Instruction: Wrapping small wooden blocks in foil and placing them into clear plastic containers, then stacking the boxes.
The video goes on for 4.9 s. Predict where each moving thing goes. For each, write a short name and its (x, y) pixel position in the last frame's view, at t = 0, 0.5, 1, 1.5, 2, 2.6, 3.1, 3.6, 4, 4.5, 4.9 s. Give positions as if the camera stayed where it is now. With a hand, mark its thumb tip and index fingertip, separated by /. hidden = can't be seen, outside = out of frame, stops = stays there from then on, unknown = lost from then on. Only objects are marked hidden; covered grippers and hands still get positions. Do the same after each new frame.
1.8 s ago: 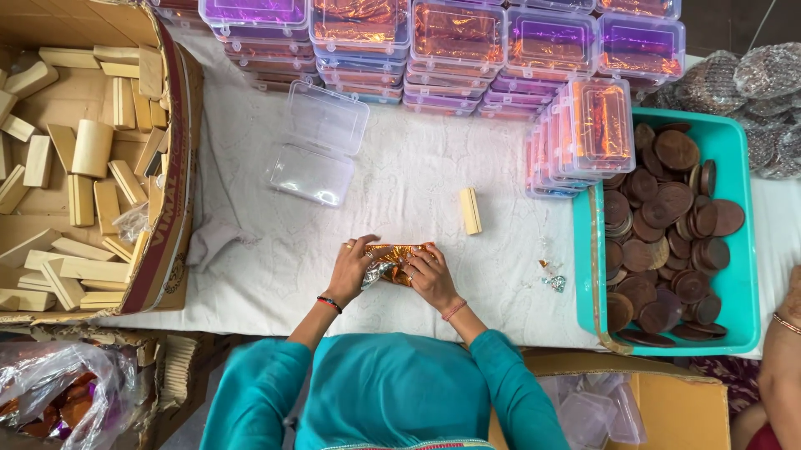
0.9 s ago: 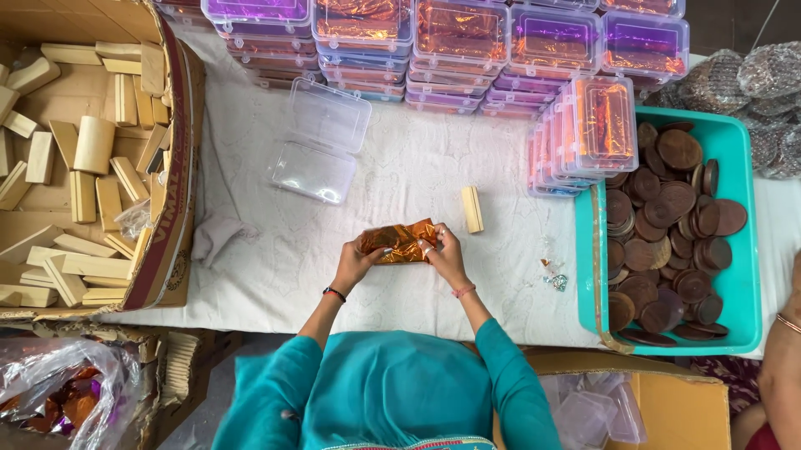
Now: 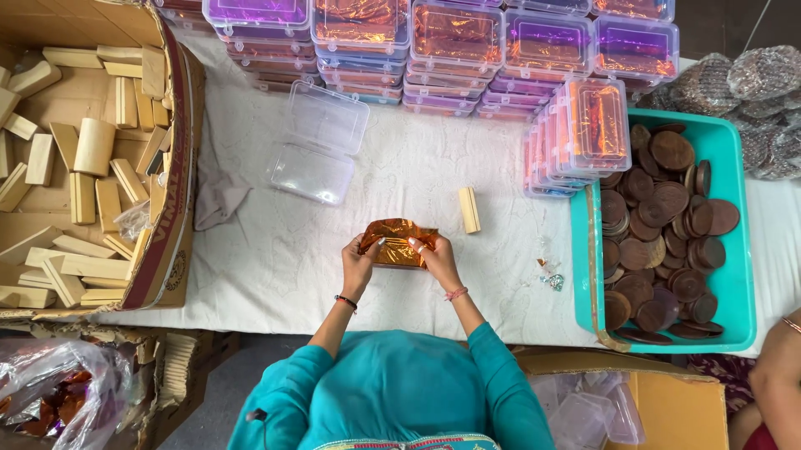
orange foil-wrapped block: (398, 244) (401, 240) (400, 246) (401, 247) (399, 249) (391, 257) (393, 261) (384, 270) (336, 240) (299, 175) (296, 172)
left hand: (381, 241)/(382, 235) (380, 239)/(378, 231) (379, 240)/(374, 233) (373, 243)/(373, 240) (378, 241)/(373, 241) (372, 256)/(377, 241) (373, 267)/(381, 248) (362, 276)/(372, 256) (317, 248)/(323, 227) (281, 174)/(288, 163) (287, 174)/(293, 163)
right hand: (412, 239)/(413, 242) (416, 244)/(416, 247) (418, 244)/(415, 242) (419, 245)/(415, 238) (413, 245)/(417, 235) (410, 259)/(411, 249) (410, 269)/(409, 253) (399, 278)/(390, 258) (355, 249)/(346, 228) (315, 187)/(308, 168) (322, 188)/(313, 174)

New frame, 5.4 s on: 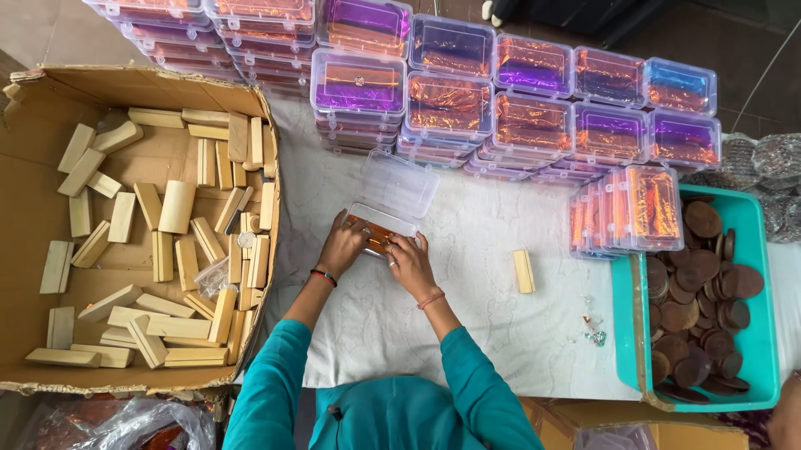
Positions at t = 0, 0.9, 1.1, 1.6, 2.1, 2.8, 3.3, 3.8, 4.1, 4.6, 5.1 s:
clear hinged plastic container: (389, 211) (385, 213) (382, 212) (388, 212) (391, 192) stops
clear plastic bag of foil sheets: (125, 424) (125, 424) (125, 424) (125, 424) (125, 424) (125, 424) outside outside outside outside outside
left hand: (364, 238)/(369, 235) (351, 252)/(351, 237) (348, 294)/(344, 277) (339, 374)/(333, 358) (269, 439)/(250, 435) outside outside (175, 398)/(169, 390) (179, 391)/(175, 388) (126, 417)/(130, 421) (177, 386)/(178, 387)
right hand: (390, 256)/(387, 246) (402, 263)/(403, 244) (394, 266)/(401, 251) (418, 255)/(417, 250) (439, 263)/(441, 242) (345, 328)/(337, 314) (333, 344)/(325, 335) (344, 350)/(338, 344) (340, 348)/(334, 341) (364, 344)/(359, 337) (313, 360)/(305, 354)

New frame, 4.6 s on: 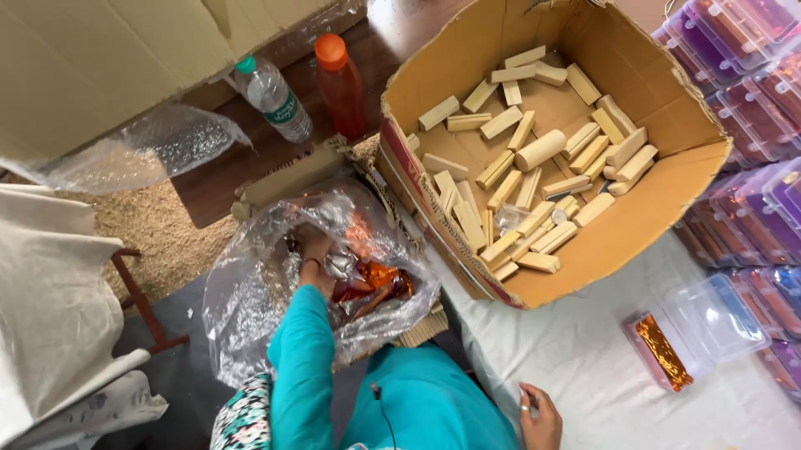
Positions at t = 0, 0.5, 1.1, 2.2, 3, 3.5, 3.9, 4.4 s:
purple and silver foil sheet: hidden hidden hidden hidden hidden hidden (349, 218) (346, 235)
clear plastic bag of foil sheets: (319, 278) (321, 275) (334, 281) (332, 294) (355, 279) (357, 266) (338, 264) (336, 269)
left hand: (329, 226)/(324, 229) (370, 246)/(366, 247) (385, 286)/(388, 276) (353, 236)/(346, 239) (372, 317)/(380, 291) (369, 260)/(362, 249) (359, 262)/(351, 245) (370, 307)/(358, 292)
right hand: (523, 391)/(523, 381) (495, 357)/(495, 346) (375, 261)/(377, 251) (380, 275)/(386, 259) (439, 243)/(432, 240) (416, 273)/(414, 264) (403, 268)/(409, 263) (377, 272)/(381, 256)

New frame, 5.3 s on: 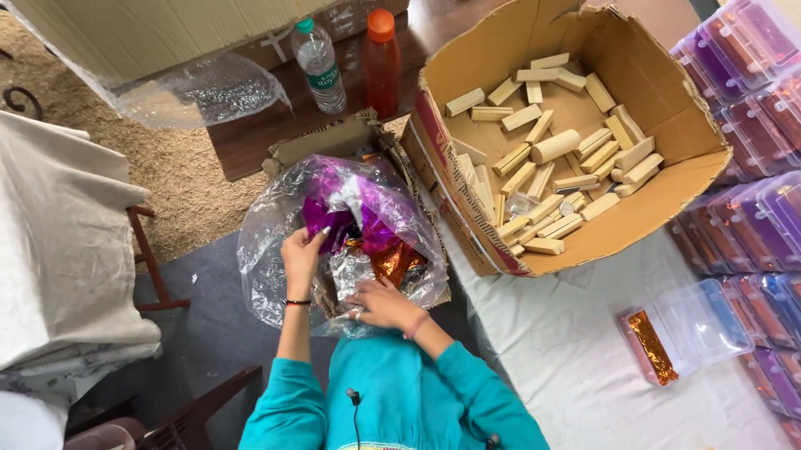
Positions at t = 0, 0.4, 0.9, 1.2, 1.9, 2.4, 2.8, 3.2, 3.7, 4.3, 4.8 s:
small pale wooden block: hidden hidden hidden outside outside outside outside outside outside (626, 446) (619, 446)
purple and silver foil sheet: (347, 210) (326, 228) (299, 247) (346, 264) outside (570, 446) outside outside (588, 446) outside outside
clear plastic bag of foil sheets: (342, 244) (333, 246) (340, 246) (319, 252) (381, 259) stops
left hand: (323, 231)/(320, 229) (317, 252)/(298, 237) (240, 265)/(247, 256) (325, 291)/(323, 267) outside outside outside/(598, 441) outside/(592, 423) (562, 435)/(596, 429) (585, 443)/(598, 419) (583, 435)/(602, 425)
right hand: (352, 307)/(349, 294) (375, 270)/(379, 263) (378, 287)/(381, 275) (431, 286)/(409, 276) outside outside outside outside outside (602, 449)/(613, 432) (613, 428)/(624, 418)

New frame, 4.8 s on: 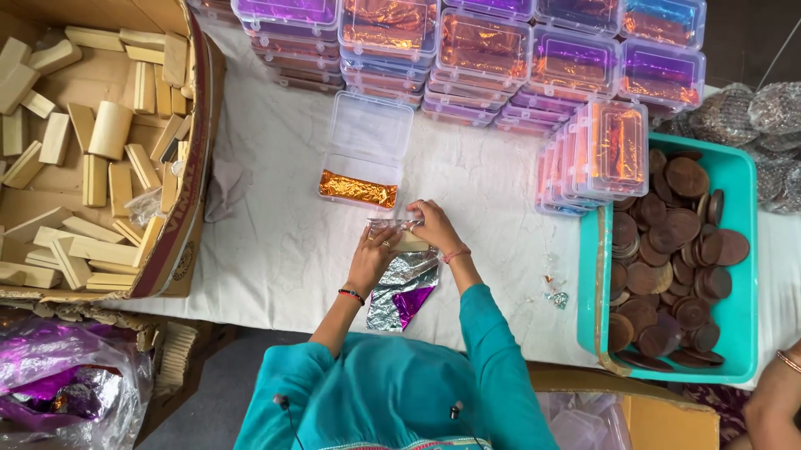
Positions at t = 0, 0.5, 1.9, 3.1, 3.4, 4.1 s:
purple and silver foil sheet: (400, 278) (402, 277) (389, 267) (384, 269) (388, 278) (378, 252)
left hand: (398, 253)/(400, 233) (400, 253)/(400, 229) (348, 272)/(348, 248) (376, 286)/(375, 279) (387, 316)/(385, 300) (341, 275)/(331, 256)
right hand: (410, 223)/(409, 208) (412, 256)/(409, 234) (415, 250)/(411, 237) stops

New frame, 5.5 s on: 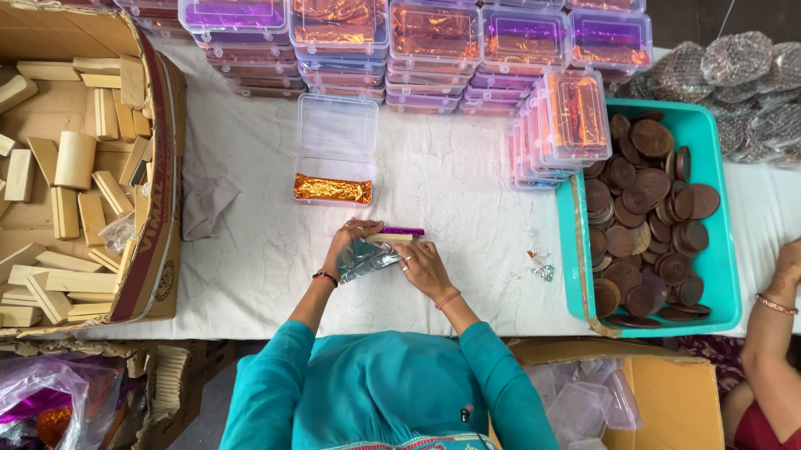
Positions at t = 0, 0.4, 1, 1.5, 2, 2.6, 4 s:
purple and silver foil sheet: (374, 252) (367, 245) (389, 217) (390, 220) (393, 222) (387, 221) (370, 230)
left hand: (383, 248)/(382, 225) (381, 246)/(384, 228) (380, 246)/(377, 236) (375, 236)/(375, 228) (375, 237)/(372, 228) (374, 233)/(378, 235) (354, 229)/(359, 232)
right hand: (395, 266)/(395, 247) (405, 253)/(408, 238) (411, 220)/(413, 221) (396, 233)/(403, 234) (394, 240)/(400, 241) (394, 237)/(395, 233) (400, 238)/(404, 229)

